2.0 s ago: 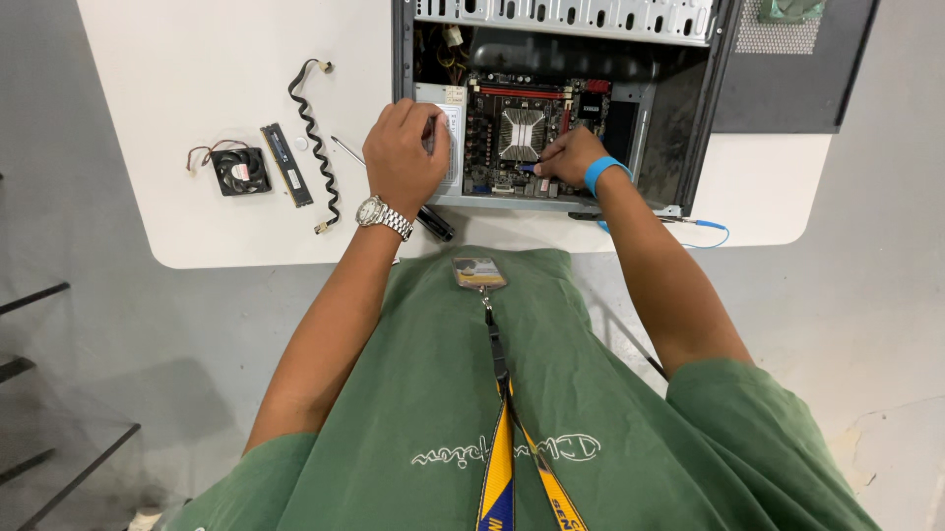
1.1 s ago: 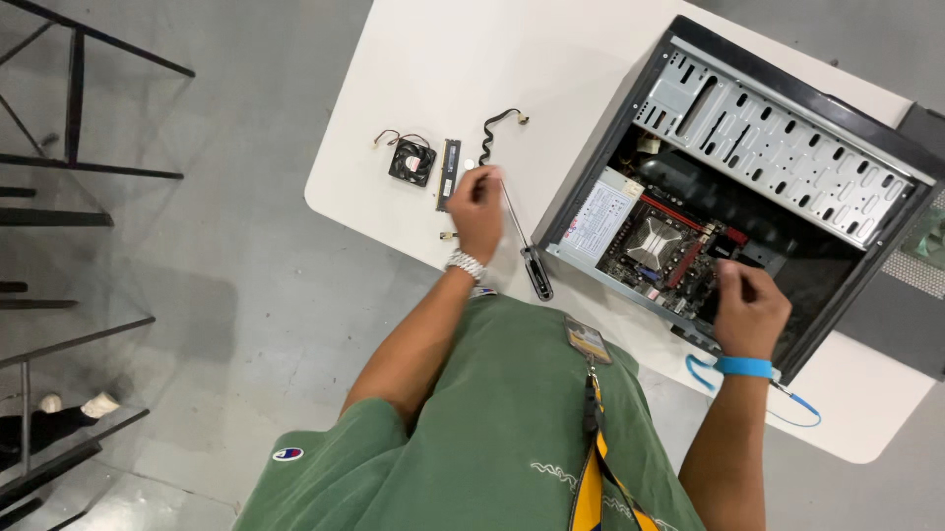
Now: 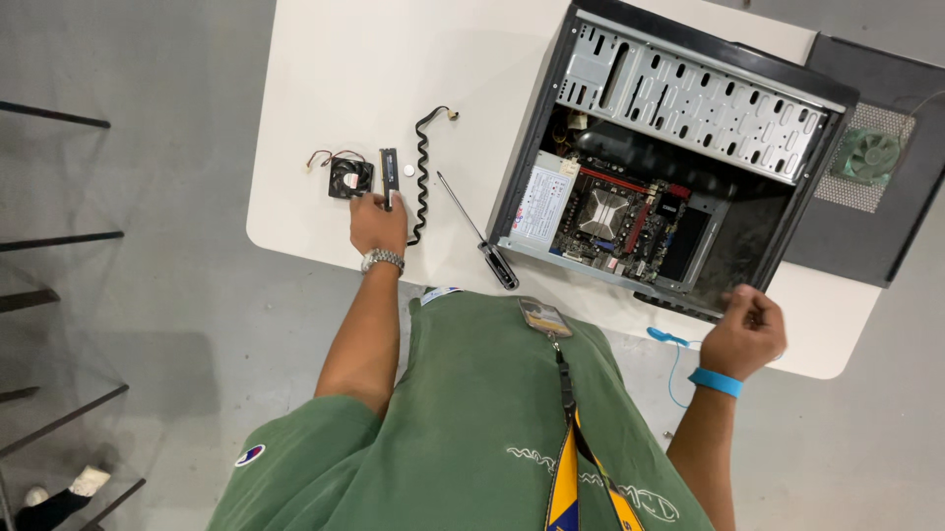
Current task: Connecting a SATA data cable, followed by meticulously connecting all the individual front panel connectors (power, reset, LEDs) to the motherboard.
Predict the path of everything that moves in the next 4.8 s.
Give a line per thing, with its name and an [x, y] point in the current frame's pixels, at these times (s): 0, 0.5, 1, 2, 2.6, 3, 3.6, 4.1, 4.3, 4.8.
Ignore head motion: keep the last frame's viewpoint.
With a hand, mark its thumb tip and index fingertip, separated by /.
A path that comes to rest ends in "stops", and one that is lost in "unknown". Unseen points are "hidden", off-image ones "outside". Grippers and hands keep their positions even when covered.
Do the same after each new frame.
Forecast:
small black CPU fan: [350, 178] [350, 179] [342, 166] [610, 228] [624, 208] [615, 214] [601, 215] stops
left hand: [395, 194]/[386, 202] [386, 197]/[361, 193] [363, 194]/[317, 160] [610, 257]/[613, 191] [596, 220]/[640, 177] [588, 230]/[617, 187] [577, 226]/[602, 191] stops
right hand: [749, 289]/[741, 292] [706, 282]/[704, 280] [701, 283]/[699, 280] [715, 215]/[698, 204] [671, 249]/[661, 264] [630, 258]/[656, 200] [621, 241]/[635, 198] stops

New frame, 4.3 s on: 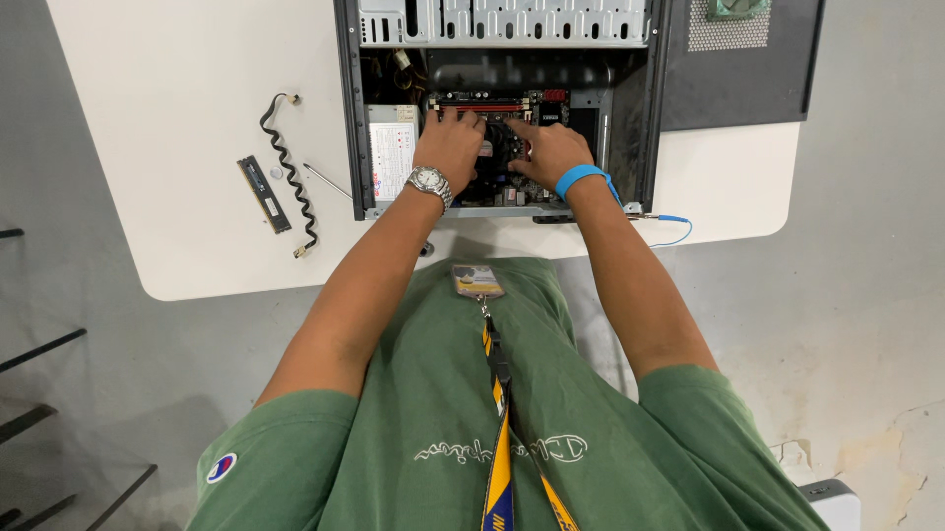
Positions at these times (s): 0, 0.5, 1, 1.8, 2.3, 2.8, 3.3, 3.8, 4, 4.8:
left hand: [469, 173]/[478, 122] [471, 173]/[478, 122] [467, 176]/[479, 122] [408, 118]/[406, 92] [404, 120]/[405, 101] [406, 124]/[410, 105] [408, 123]/[411, 109] [412, 125]/[415, 110] [414, 124]/[415, 109] [342, 240]/[348, 231]
right hand: [512, 164]/[508, 120] [512, 162]/[509, 120] [514, 162]/[511, 123] [510, 163]/[510, 122] [509, 163]/[510, 124] [509, 165]/[507, 124] [514, 149]/[503, 128] [520, 151]/[499, 127] [530, 154]/[501, 127] [557, 152]/[556, 136]

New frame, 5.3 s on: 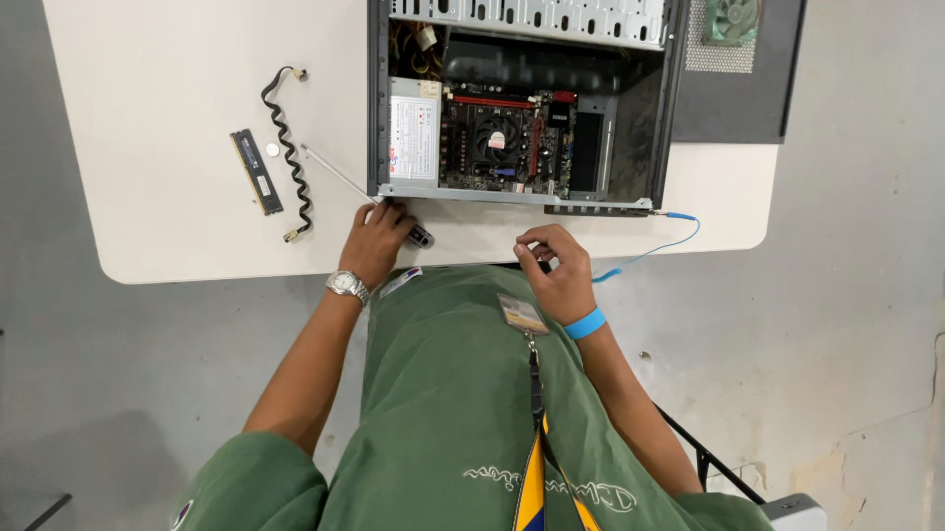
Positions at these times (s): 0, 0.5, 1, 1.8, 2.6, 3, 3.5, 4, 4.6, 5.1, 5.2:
black-handled screwdriver: [390, 212] [465, 273] [629, 204] [582, 132] [574, 125] [556, 120] [545, 146] [534, 161] [549, 80] [544, 93] [557, 97]
left hand: [399, 233]/[413, 222] [491, 309]/[477, 309] [630, 209]/[634, 211] [567, 180]/[527, 156] [565, 180]/[521, 163] [566, 182]/[520, 166] [553, 184]/[518, 175] [547, 186]/[515, 178] [550, 184]/[516, 188] stops
right hand: [521, 244]/[520, 242] [532, 346]/[532, 249] [639, 244]/[664, 245] [616, 137]/[629, 112] [610, 128]/[621, 100] [582, 132]/[589, 91] [564, 172]/[559, 146] [545, 196]/[541, 166] [580, 56]/[578, 1] [561, 83]/[555, 30] [574, 88]/[578, 37]

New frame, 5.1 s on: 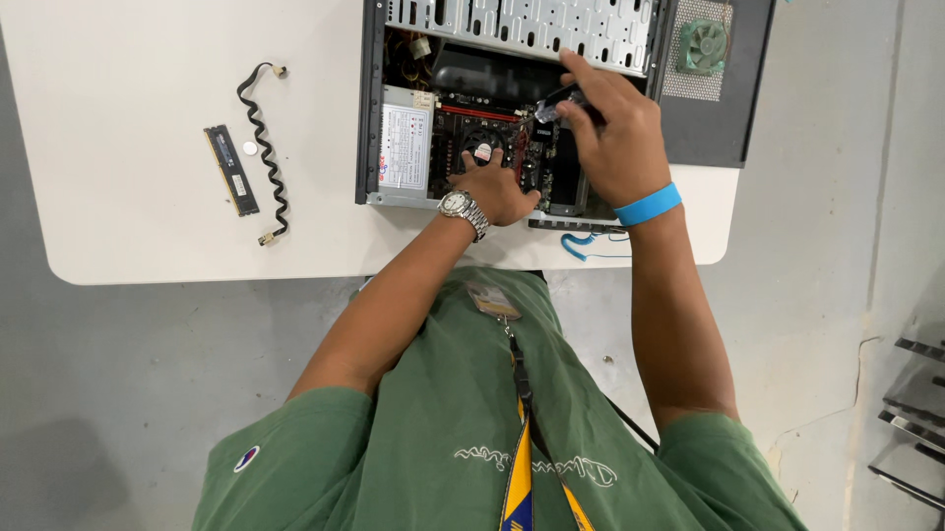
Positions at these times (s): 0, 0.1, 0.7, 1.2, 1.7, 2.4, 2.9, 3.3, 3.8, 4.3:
black-handled screwdriver: [548, 111] [559, 115] [574, 124] [569, 122] [575, 116] [584, 106] [571, 105] [564, 99] [575, 88] [580, 85]
left hand: [540, 195]/[506, 193] [539, 195]/[505, 197] [541, 193]/[505, 196] [542, 194]/[505, 210] [576, 126]/[584, 101] [575, 136]/[602, 59] [574, 138]/[579, 121] [565, 114]/[556, 109] [575, 124]/[580, 110] [583, 125]/[570, 102]
right hand: [565, 102]/[564, 51] [576, 108]/[585, 60] [598, 118]/[610, 87] [581, 96]/[607, 94] [559, 110]/[604, 112] [591, 104]/[617, 82] [554, 112]/[579, 90] [561, 107]/[588, 90] [557, 92]/[603, 79] [570, 82]/[620, 85]

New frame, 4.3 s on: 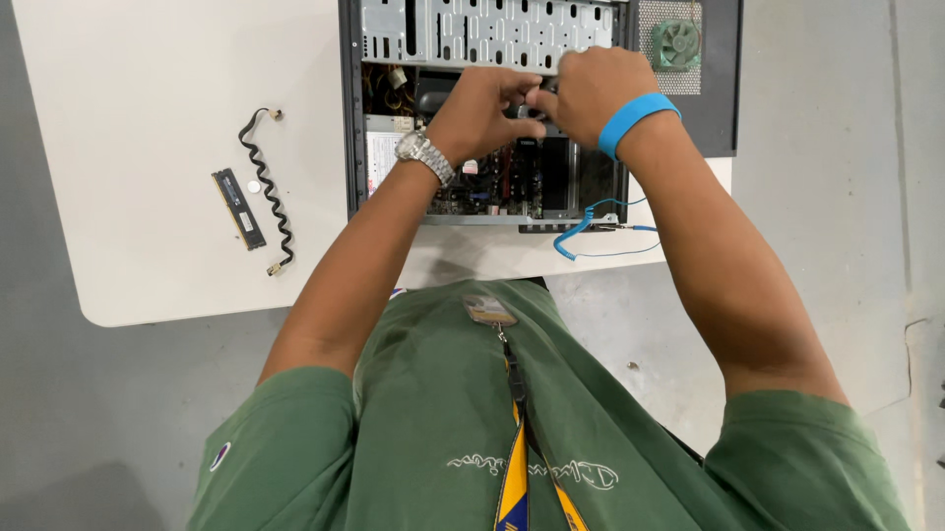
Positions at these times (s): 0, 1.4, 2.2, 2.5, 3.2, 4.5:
black-handled screwdriver: [542, 96] [516, 110] [507, 105] [501, 106] [521, 104] [505, 159]
left hand: [549, 133]/[533, 112] [528, 111]/[530, 112] [515, 111]/[528, 89] [521, 123]/[516, 121] [511, 114]/[520, 111] [469, 151]/[485, 132]
right hand: [532, 95]/[580, 92] [518, 98]/[554, 76] [504, 108]/[518, 64] [509, 116]/[517, 92] [513, 111]/[534, 62] [515, 151]/[528, 136]

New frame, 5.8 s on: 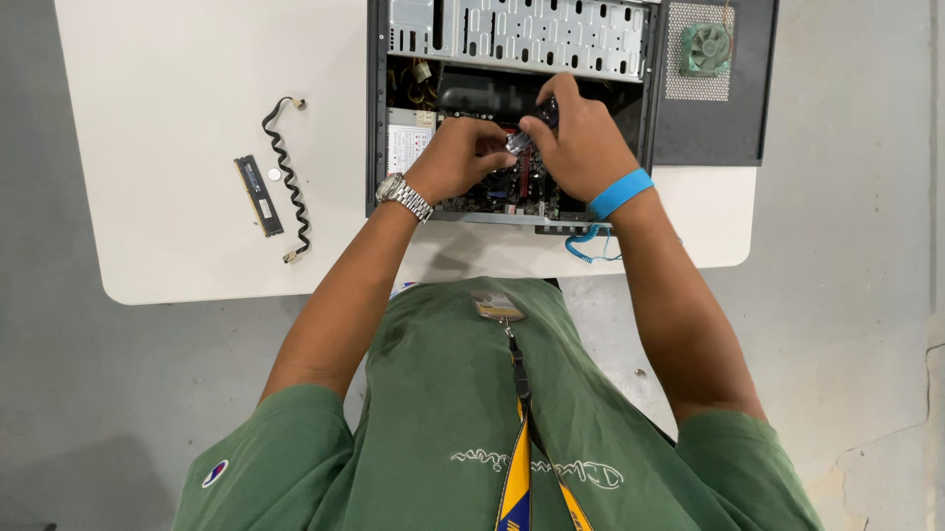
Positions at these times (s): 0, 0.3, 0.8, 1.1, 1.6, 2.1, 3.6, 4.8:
black-handled screwdriver: [520, 142] [508, 146] [492, 156] [495, 153] [495, 137] [500, 144] [487, 163] [485, 155]
left hand: [517, 159]/[509, 158] [525, 170]/[516, 127] [513, 157]/[515, 134] [518, 186]/[473, 67] [509, 159]/[505, 108] [518, 161]/[511, 142] [508, 167]/[518, 141] [493, 164]/[493, 158]
right hand: [526, 119]/[543, 107] [508, 136]/[531, 121] [499, 144]/[514, 128] [486, 162]/[522, 143] [494, 143]/[535, 133] [490, 146]/[546, 147] [498, 152]/[523, 118] [479, 167]/[504, 130]

